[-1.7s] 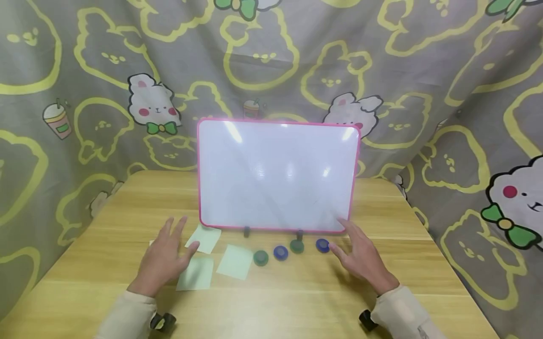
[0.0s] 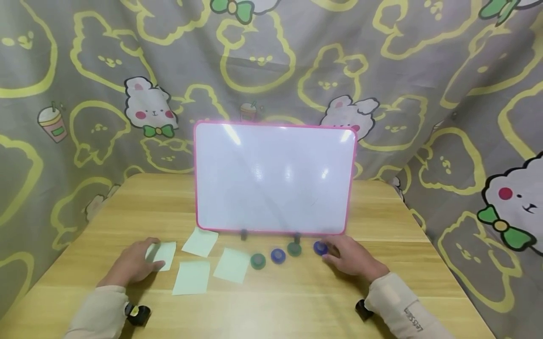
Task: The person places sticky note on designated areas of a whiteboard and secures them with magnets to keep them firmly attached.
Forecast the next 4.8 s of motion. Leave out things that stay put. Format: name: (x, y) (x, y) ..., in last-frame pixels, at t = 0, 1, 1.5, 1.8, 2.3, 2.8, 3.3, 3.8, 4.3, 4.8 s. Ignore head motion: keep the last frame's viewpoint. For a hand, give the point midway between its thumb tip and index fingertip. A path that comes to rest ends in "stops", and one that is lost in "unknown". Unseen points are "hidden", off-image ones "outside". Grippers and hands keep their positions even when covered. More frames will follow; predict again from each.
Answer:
pale green sticky note: (162, 256) (164, 257) (163, 258) (163, 257) (163, 252) (164, 244) (167, 235) (174, 223) (183, 216) (188, 210)
round blue magnet: (321, 248) (323, 248) (322, 248) (322, 246) (322, 244) (323, 235) (321, 227) (323, 218) (318, 211) (313, 206)
left hand: (159, 254) (160, 255) (159, 260) (157, 259) (150, 252) (153, 242) (154, 232) (161, 222) (169, 215) (175, 208)
right hand: (322, 253) (322, 255) (321, 252) (321, 248) (321, 245) (323, 238) (323, 231) (324, 222) (320, 214) (315, 210)

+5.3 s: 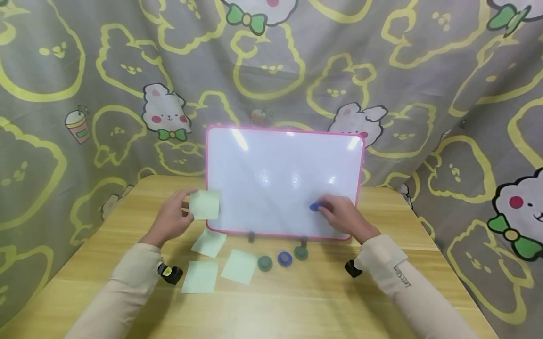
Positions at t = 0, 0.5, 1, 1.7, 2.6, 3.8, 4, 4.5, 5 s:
pale green sticky note: (204, 204) (208, 200) (211, 196) (219, 190) (225, 183) (230, 174) (230, 172) (234, 169) (235, 167)
round blue magnet: (316, 206) (311, 201) (307, 194) (299, 183) (286, 176) (268, 167) (265, 166) (259, 163) (255, 162)
left hand: (191, 203) (196, 197) (200, 193) (207, 188) (212, 183) (219, 174) (219, 172) (222, 168) (222, 166)
right hand: (317, 209) (313, 204) (309, 195) (301, 185) (289, 176) (270, 166) (267, 165) (260, 163) (256, 162)

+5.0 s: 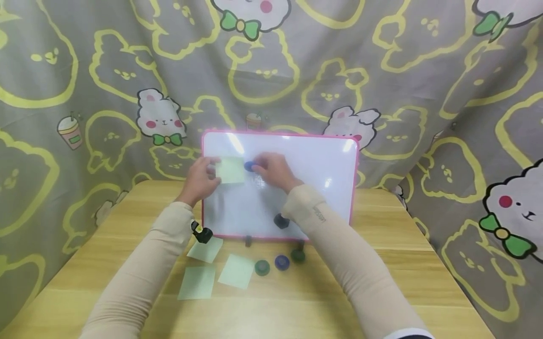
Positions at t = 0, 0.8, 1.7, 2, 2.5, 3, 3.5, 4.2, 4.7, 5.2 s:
pale green sticky note: (230, 170) (232, 167) (232, 163) stops
round blue magnet: (250, 166) (243, 161) (235, 148) stops
left hand: (218, 170) (220, 166) (222, 160) (222, 159) (222, 159) (221, 159) (222, 158) (223, 154) (222, 157) (221, 183)
right hand: (252, 166) (246, 161) (237, 147) (239, 145) (240, 144) (241, 141) (245, 144) (266, 151) (282, 158) (296, 184)

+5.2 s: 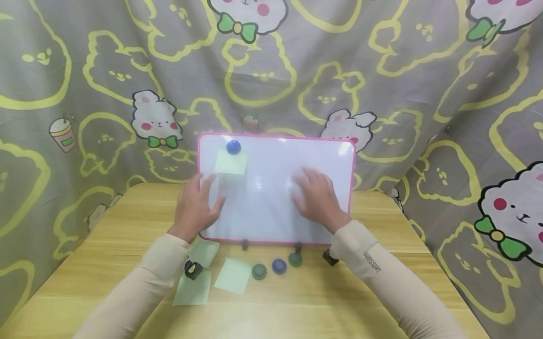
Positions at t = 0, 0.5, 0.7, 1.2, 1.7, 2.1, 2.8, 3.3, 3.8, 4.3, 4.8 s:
pale green sticky note: (193, 288) (193, 288) (193, 288) (193, 288) (193, 288) (192, 287) (193, 286) (195, 284) (197, 282) (196, 280) (198, 271)
left hand: (218, 186) (211, 216) (210, 225) (206, 247) (196, 279) (193, 282) (192, 285) (192, 281) (189, 280) (191, 276) (192, 267)
right hand: (293, 186) (296, 218) (298, 228) (300, 245) (298, 258) (297, 264) (299, 267) (300, 267) (300, 262) (302, 261) (303, 259)

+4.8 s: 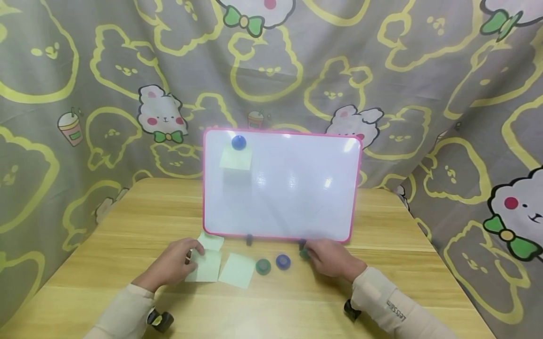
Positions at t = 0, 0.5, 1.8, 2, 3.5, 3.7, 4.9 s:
pale green sticky note: (204, 266) (209, 258) (228, 237) (231, 235) (252, 214) (255, 210) (264, 197)
round green magnet: (305, 252) (307, 248) (312, 228) (312, 225) (311, 202) (310, 199) (308, 186)
left hand: (197, 262) (202, 253) (221, 233) (223, 230) (243, 208) (246, 205) (255, 193)
right hand: (307, 255) (310, 252) (314, 232) (314, 230) (314, 205) (313, 202) (310, 189)

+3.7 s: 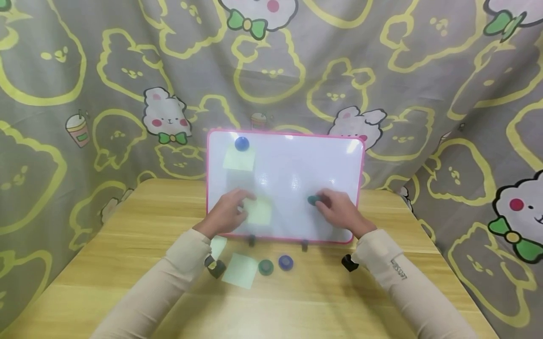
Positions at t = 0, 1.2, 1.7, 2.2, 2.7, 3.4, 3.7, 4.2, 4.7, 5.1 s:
pale green sticky note: (258, 211) (267, 198) (272, 194) (278, 188) (283, 182) (287, 175) (290, 173) (289, 168) (293, 165) (294, 163)
round green magnet: (313, 200) (310, 187) (309, 181) (308, 176) (308, 172) (307, 166) (308, 163) (308, 155) (301, 151) (299, 147)
left hand: (249, 206) (258, 194) (264, 191) (269, 184) (273, 181) (276, 174) (277, 172) (279, 168) (283, 164) (284, 163)
right hand: (316, 202) (312, 189) (311, 184) (311, 179) (311, 174) (310, 167) (312, 162) (313, 155) (307, 150) (305, 146)

